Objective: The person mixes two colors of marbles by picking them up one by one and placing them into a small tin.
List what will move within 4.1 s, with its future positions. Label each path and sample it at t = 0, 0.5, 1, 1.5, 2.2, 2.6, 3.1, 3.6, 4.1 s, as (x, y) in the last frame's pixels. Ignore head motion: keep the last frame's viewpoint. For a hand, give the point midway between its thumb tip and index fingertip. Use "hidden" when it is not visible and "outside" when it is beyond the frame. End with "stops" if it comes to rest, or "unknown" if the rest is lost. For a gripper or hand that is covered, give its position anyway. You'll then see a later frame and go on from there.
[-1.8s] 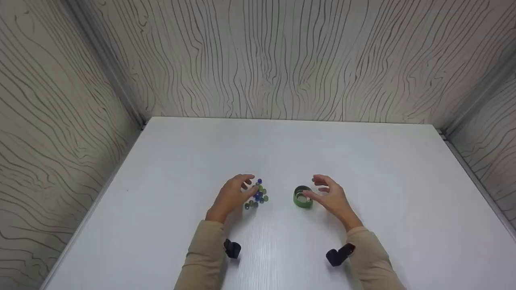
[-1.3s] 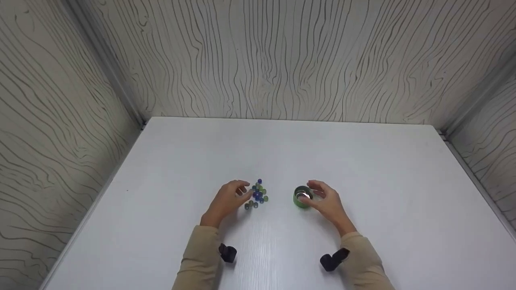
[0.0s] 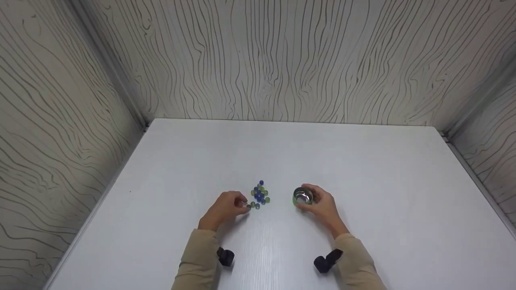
greenish glass marble: (248, 207) (248, 208) (248, 207) (248, 207) (247, 207) (252, 205) (259, 203) (268, 202) (276, 200)
left hand: (254, 214) (254, 215) (255, 215) (253, 215) (254, 213) (258, 211) (265, 211) (274, 209) (284, 207)

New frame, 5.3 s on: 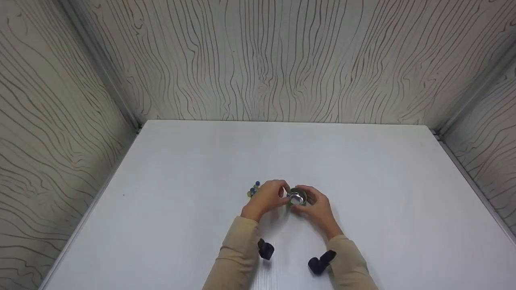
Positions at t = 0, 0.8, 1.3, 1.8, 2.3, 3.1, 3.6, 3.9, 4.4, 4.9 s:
left hand: (295, 203) (299, 204) (298, 204) (292, 204) (287, 201) (276, 197) (263, 198) (257, 202) (256, 210) (256, 212)

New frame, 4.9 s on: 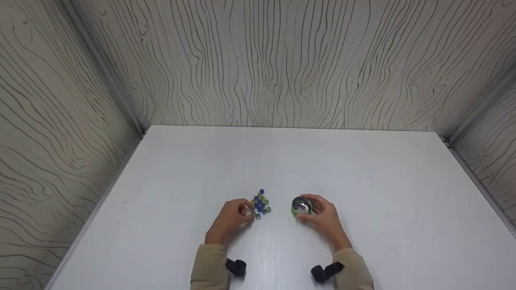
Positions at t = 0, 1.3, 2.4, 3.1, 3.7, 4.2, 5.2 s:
greenish glass marble: (253, 215) (253, 214) (271, 208) (284, 207) (291, 206) (294, 204) (297, 205)
left hand: (260, 221) (259, 221) (278, 216) (291, 214) (297, 212) (301, 212) (303, 212)

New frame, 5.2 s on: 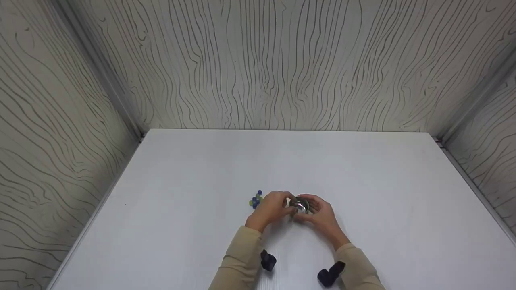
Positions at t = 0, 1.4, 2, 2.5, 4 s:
left hand: (300, 212) (286, 206) (279, 206) (274, 209) (264, 220)

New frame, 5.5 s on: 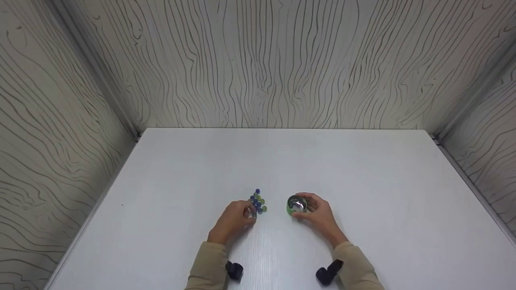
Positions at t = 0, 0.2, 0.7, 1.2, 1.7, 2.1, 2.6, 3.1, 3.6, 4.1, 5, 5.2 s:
greenish glass marble: (254, 216) (254, 216) (255, 216) (258, 215) (261, 213) (264, 211) (267, 210) (273, 208) (278, 207) (285, 206) (290, 204) (291, 204)
left hand: (261, 224) (261, 224) (262, 224) (264, 222) (269, 221) (271, 220) (274, 218) (280, 215) (286, 214) (292, 214) (297, 211) (298, 212)

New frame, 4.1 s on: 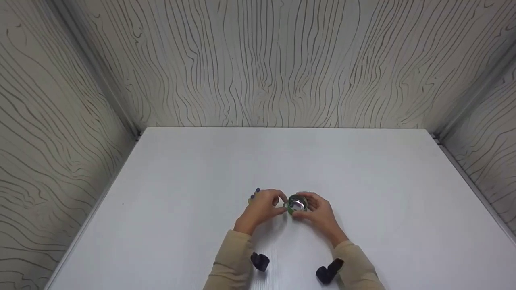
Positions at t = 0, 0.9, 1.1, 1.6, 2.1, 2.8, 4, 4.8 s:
left hand: (292, 213) (298, 210) (299, 211) (300, 211) (301, 211) (298, 211) (287, 206) (278, 207)

